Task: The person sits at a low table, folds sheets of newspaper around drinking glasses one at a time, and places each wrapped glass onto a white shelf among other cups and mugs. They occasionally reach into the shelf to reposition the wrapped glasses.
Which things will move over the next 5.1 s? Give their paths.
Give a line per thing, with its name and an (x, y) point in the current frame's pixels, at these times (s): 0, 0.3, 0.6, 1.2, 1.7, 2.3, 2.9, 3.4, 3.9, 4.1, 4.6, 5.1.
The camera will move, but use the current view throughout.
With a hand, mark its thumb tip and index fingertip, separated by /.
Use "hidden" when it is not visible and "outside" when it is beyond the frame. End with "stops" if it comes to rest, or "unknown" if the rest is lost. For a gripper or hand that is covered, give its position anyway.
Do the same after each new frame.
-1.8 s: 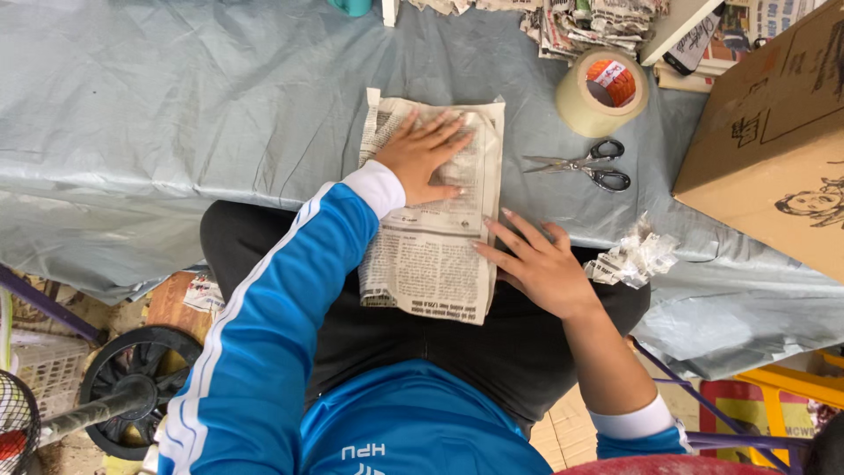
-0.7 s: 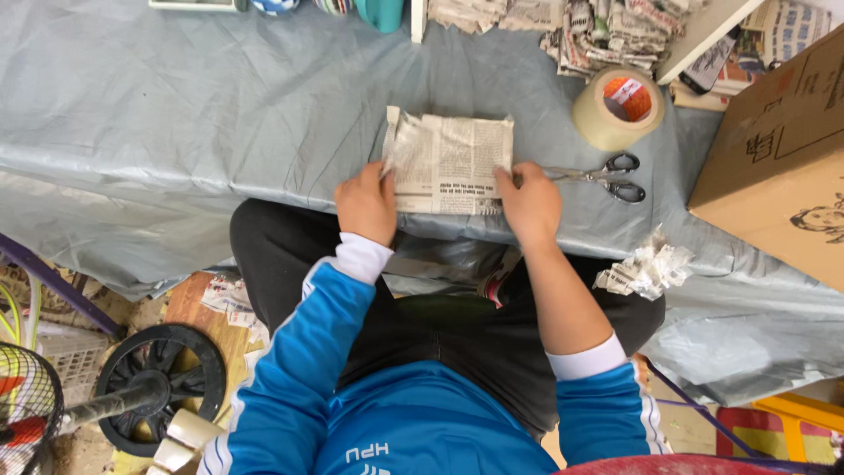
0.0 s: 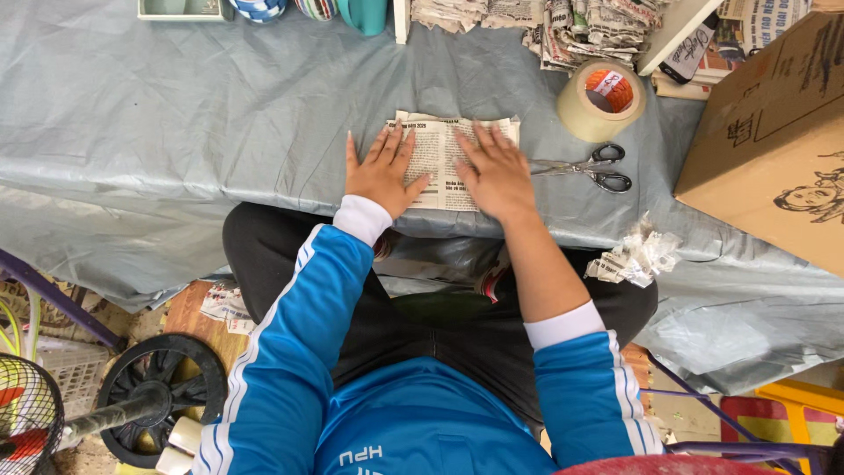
newspaper sheet with dense black text: (451, 164) (457, 165) (450, 196) (447, 195) (429, 190) (430, 194) (474, 176) outside outside outside outside hidden
left hand: (427, 177)/(411, 131) (442, 206)/(424, 159) (434, 238)/(458, 209) (406, 217)/(419, 214) (415, 216)/(418, 185) (442, 233)/(426, 181) (425, 168)/(450, 145) (479, 76)/(484, 60) (471, 68)/(478, 58) (468, 67)/(474, 60) (471, 74)/(476, 69) (474, 77)/(479, 74)
right hand: (456, 166)/(458, 134) (466, 169)/(492, 138) (491, 269)/(490, 197) (484, 226)/(477, 196) (453, 184)/(471, 157) (445, 197)/(446, 157) (516, 198)/(498, 171) (562, 17)/outside outside outside outside outside

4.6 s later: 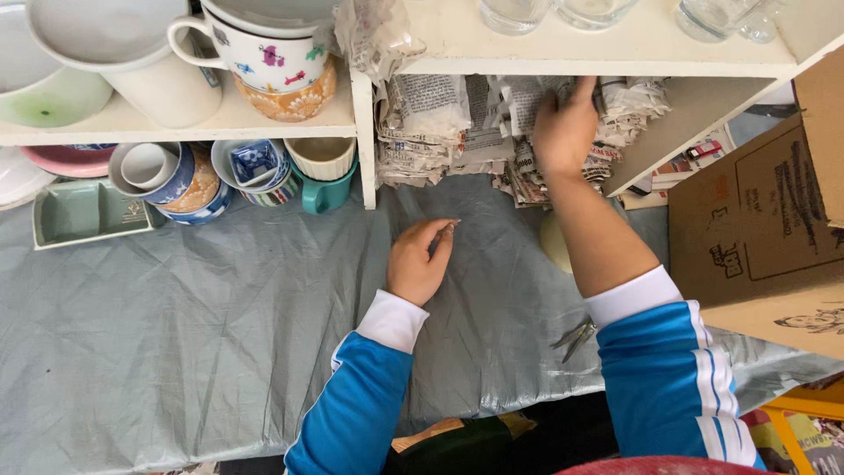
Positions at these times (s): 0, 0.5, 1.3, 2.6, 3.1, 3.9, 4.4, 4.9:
folded newspaper with blue patch: hidden hidden (459, 118) (515, 212) (501, 211) (538, 133) (497, 131) (490, 127)
left hand: (449, 231)/(452, 222) (453, 233)/(456, 227) (469, 221)/(468, 204) (478, 222)/(480, 190) (472, 214)/(463, 193) (412, 189)/(417, 170) (423, 189)/(438, 181) (441, 190)/(455, 185)
right hand: (545, 99)/(571, 66) (484, 108)/(491, 75) (507, 138)/(505, 113) (542, 195)/(536, 177) (499, 225)/(505, 203) (542, 157)/(578, 122) (477, 122)/(493, 84) (473, 150)/(472, 102)

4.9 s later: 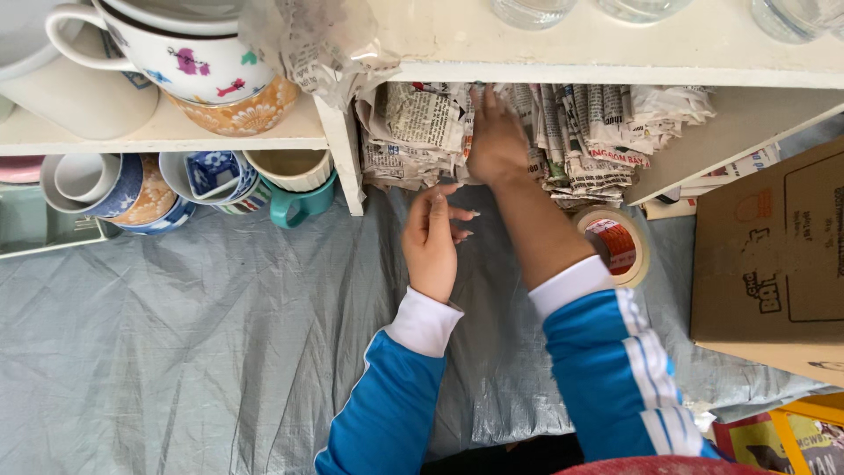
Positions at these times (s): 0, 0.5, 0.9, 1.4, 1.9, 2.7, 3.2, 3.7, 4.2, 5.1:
bundle of ragged folded newspapers: (670, 106) (670, 106) (670, 106) (666, 109) (662, 112) (471, 195) (494, 213) (500, 118) (490, 119) (498, 122)
left hand: (437, 196)/(454, 189) (452, 201)/(471, 199) (433, 195)/(456, 194) (429, 197)/(452, 193) (428, 194)/(450, 191) (469, 217)/(463, 193) (476, 206)/(468, 197) (448, 194)/(465, 193) (453, 196)/(466, 194) (453, 201)/(465, 198)
right hand: (478, 142)/(479, 86) (473, 109)/(483, 86) (384, 137)/(421, 65) (593, 92)/(674, 41) (652, 95)/(683, 73) (501, 251)/(542, 198) (510, 235)/(517, 215) (507, 124)/(548, 74) (507, 120)/(520, 83) (518, 302)/(536, 231)

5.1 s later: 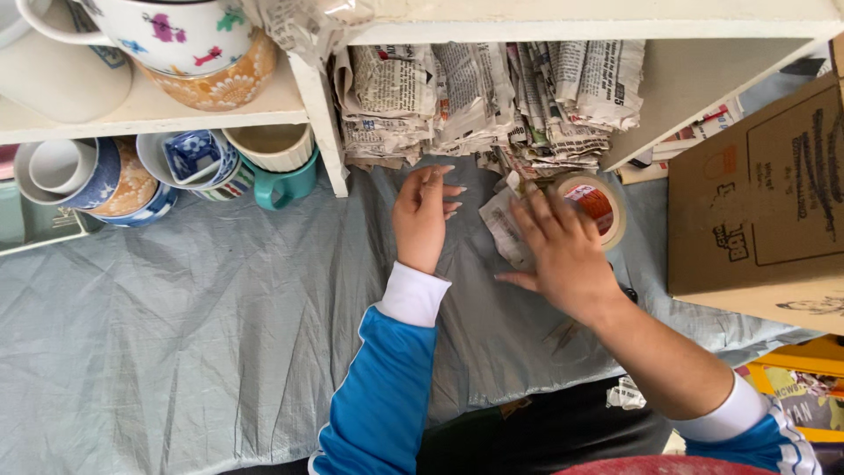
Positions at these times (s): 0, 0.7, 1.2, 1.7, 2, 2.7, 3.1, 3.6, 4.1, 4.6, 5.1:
folded newspaper with red print: (512, 222) (491, 118) (472, 105) (478, 88) (478, 88) (478, 88) (478, 88) (478, 88) hidden hidden hidden
folded newspaper with black logo: (601, 82) (601, 82) (601, 82) (601, 82) (601, 82) (601, 82) (601, 82) (589, 77) (482, 86) (479, 89) (484, 83)
left hand: (434, 174)/(446, 171) (426, 172)/(438, 169) (434, 173)/(447, 171) (432, 172)/(445, 171) (422, 171)/(432, 170) (413, 169)/(432, 171) (392, 171)/(424, 170) (411, 170)/(435, 169) (409, 168)/(432, 168) (415, 168)/(438, 169) (411, 174)/(425, 166)
right hand: (503, 267)/(516, 196) (538, 102)/(536, 89) (451, 98)/(454, 70) (489, 105)/(502, 53) (404, 143)/(361, 118) (368, 110)/(371, 72) (421, 122)/(426, 54) (595, 116)/(601, 66) (462, 116)/(467, 75) (444, 130)/(481, 40) (340, 98)/(368, 62)

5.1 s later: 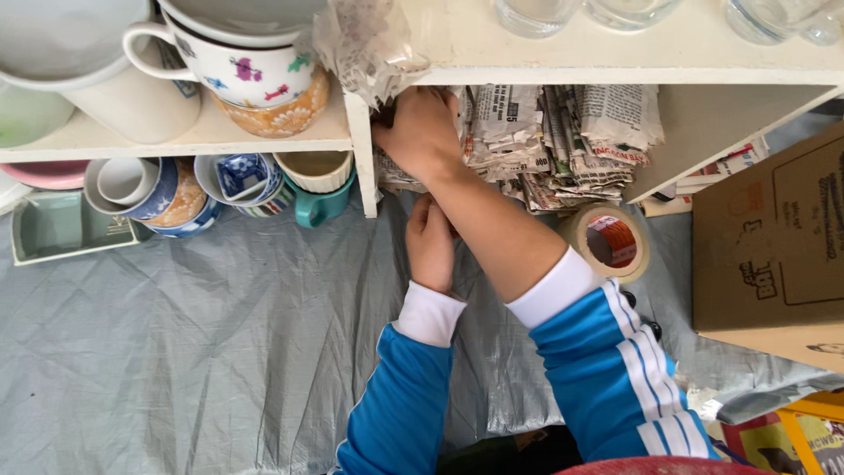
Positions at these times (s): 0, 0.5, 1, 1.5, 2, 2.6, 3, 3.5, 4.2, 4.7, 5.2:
small folded newspaper with fine print: (620, 113) (620, 113) (620, 113) (620, 113) (620, 113) (620, 113) (620, 113) (621, 122) (500, 132) (521, 121) (521, 121)
left hand: (435, 200)/(450, 192) (439, 192)/(456, 192) (442, 192)/(458, 193) (439, 193)/(448, 187) (468, 101)/(427, 63) (475, 149)/(452, 100) (498, 231)/(493, 212) (490, 219)/(484, 199) (476, 212)/(462, 187) (461, 202)/(448, 186) (447, 191)/(440, 179)
right hand: (374, 127)/(401, 95) (423, 112)/(443, 73) (405, 138)/(422, 91) (423, 143)/(438, 92) (468, 150)/(476, 119) (531, 145)/(565, 103) (570, 140)/(618, 92) (583, 131)/(592, 113) (459, 162)/(490, 130) (425, 126)/(441, 90) (405, 111)/(411, 81)

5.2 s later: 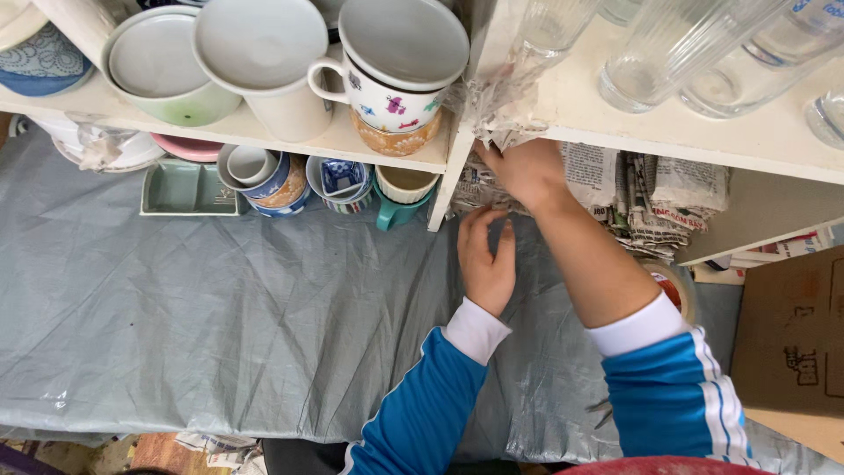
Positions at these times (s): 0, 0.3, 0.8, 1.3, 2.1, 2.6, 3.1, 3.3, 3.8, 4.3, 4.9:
newspaper with large red and black headline: hidden hidden (480, 172) (508, 166) (508, 403) (492, 375) (510, 363) (508, 360) (501, 365) (483, 365) (479, 363)
left hand: (508, 227)/(502, 214) (511, 230)/(505, 217) (505, 232)/(500, 222) (480, 225)/(476, 207) (455, 440)/(486, 412) (465, 378)/(451, 386) (462, 366)/(468, 332) (468, 365)/(467, 324) (482, 383)/(473, 334) (467, 393)/(463, 337) (452, 388)/(452, 335)
right hand: (480, 146)/(490, 120) (488, 179)/(498, 154) (466, 161)/(474, 130) (529, 163)/(528, 178) (542, 448)/(536, 409) (527, 365)/(539, 379) (483, 390)/(483, 357) (476, 389)/(472, 349) (489, 387)/(485, 345) (498, 387)/(504, 339) (515, 388)/(504, 338)

